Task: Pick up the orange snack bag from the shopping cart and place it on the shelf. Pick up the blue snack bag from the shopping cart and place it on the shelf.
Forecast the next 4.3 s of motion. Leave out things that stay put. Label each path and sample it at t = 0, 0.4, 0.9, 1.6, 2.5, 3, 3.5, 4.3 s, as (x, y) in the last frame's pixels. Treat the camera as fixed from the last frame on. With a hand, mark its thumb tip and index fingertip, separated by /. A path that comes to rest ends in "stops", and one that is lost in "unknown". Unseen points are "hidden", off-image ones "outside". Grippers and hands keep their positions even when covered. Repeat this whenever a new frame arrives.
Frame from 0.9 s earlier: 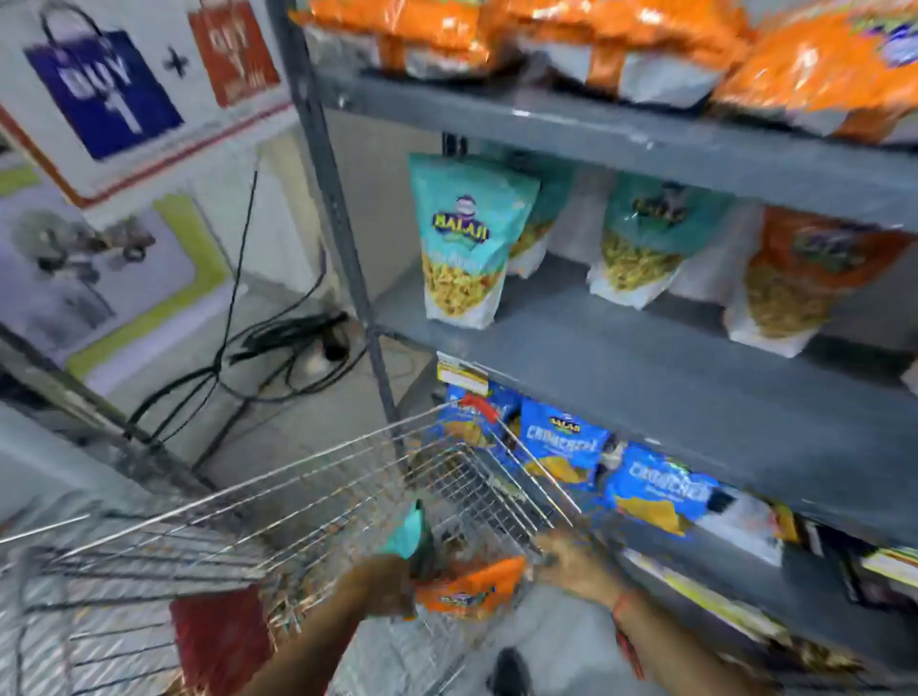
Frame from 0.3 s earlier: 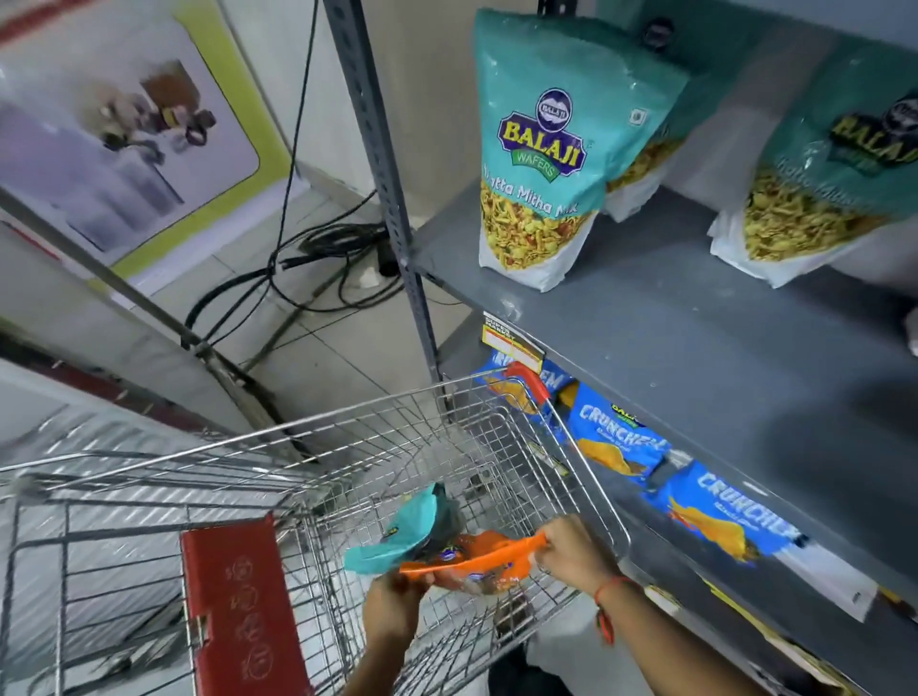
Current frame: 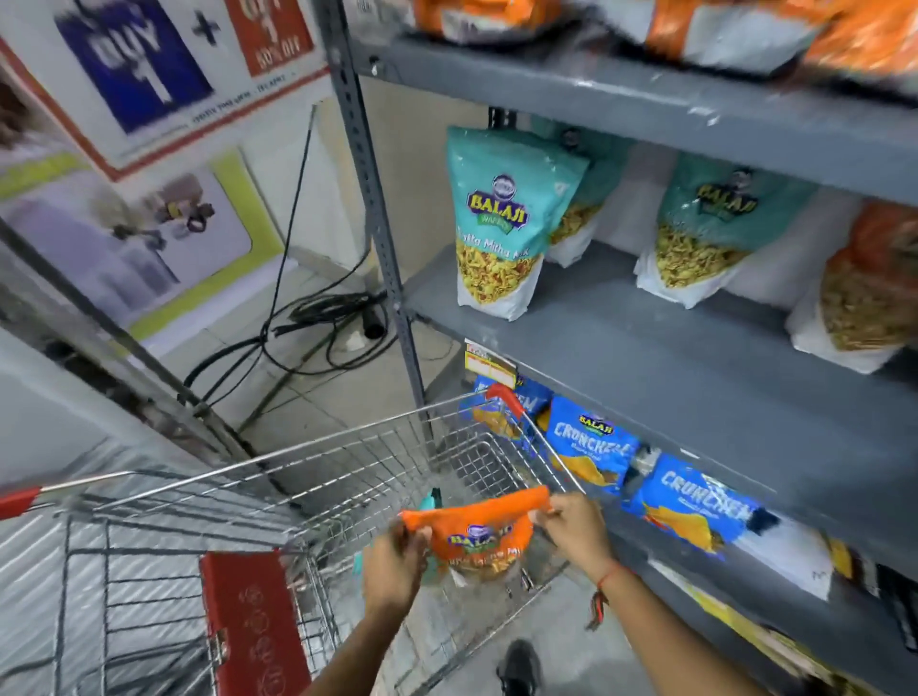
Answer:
orange Balaji Tikha Mitha Mix pouch: (476, 537) (609, 425) outside outside outside stops
teal Balaji Khatta Mitha Mix pouch: (426, 508) (426, 508) (426, 508) (426, 508) (426, 508) (426, 508) (405, 530) (513, 311)
left hand: (431, 529)/(424, 544) (510, 319)/(506, 349) outside (876, 298)/(878, 312) (595, 319)/(619, 316) (344, 554)/(342, 555) (380, 555)/(377, 557) (410, 212)/(415, 231)
right hand: (530, 520)/(547, 535) (753, 397)/(767, 437) unknown

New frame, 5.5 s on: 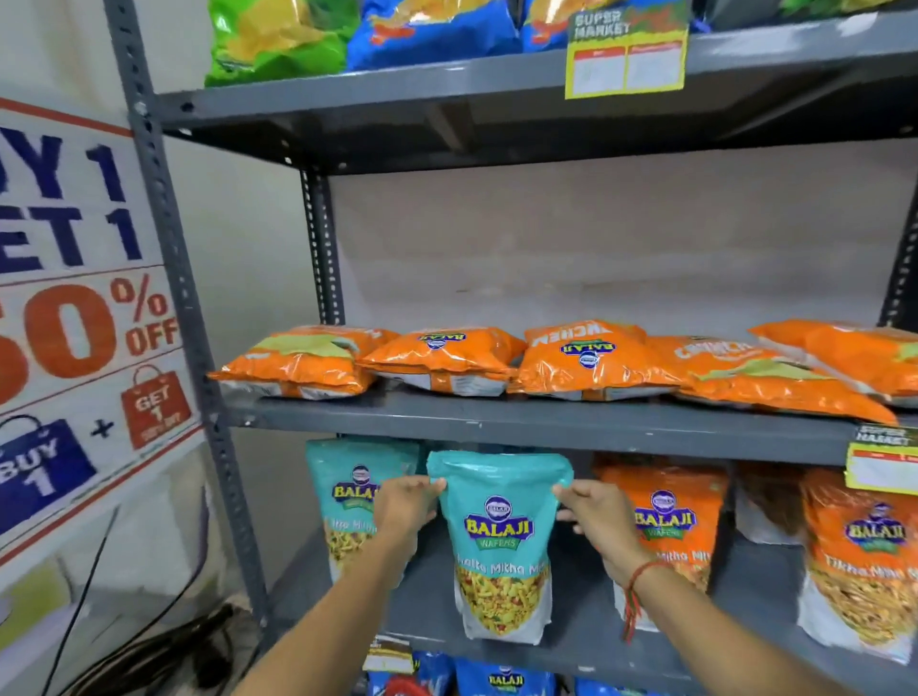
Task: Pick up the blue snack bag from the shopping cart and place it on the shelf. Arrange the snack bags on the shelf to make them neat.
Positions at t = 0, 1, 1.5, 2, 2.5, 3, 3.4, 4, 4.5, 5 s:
teal Balaji Khatta Mitha Mix pouch: (499, 542) (513, 534) (511, 521) stops
orange Balaji Tikha Mitha Mix pouch: (863, 567) (863, 567) (863, 567) (863, 567) (863, 567) (863, 567) (876, 565) (891, 563) hidden hidden
left hand: (448, 482)/(447, 487) (498, 587)/(475, 568) (518, 591)/(505, 585) (647, 619)/(609, 587) (656, 603)/(630, 575) (810, 606)/(774, 582) (855, 620)/(810, 607) (736, 625)/(713, 601) (394, 617)/(378, 610) (351, 577)/(329, 565)
right hand: (555, 487)/(548, 498) (521, 605)/(531, 573) (546, 614)/(571, 570) (694, 636)/(719, 609) (689, 616)/(699, 580) (894, 628)/(915, 611) (898, 638)/(900, 611) (831, 640)/(852, 622) (471, 657)/(470, 613) (390, 583)/(396, 553)

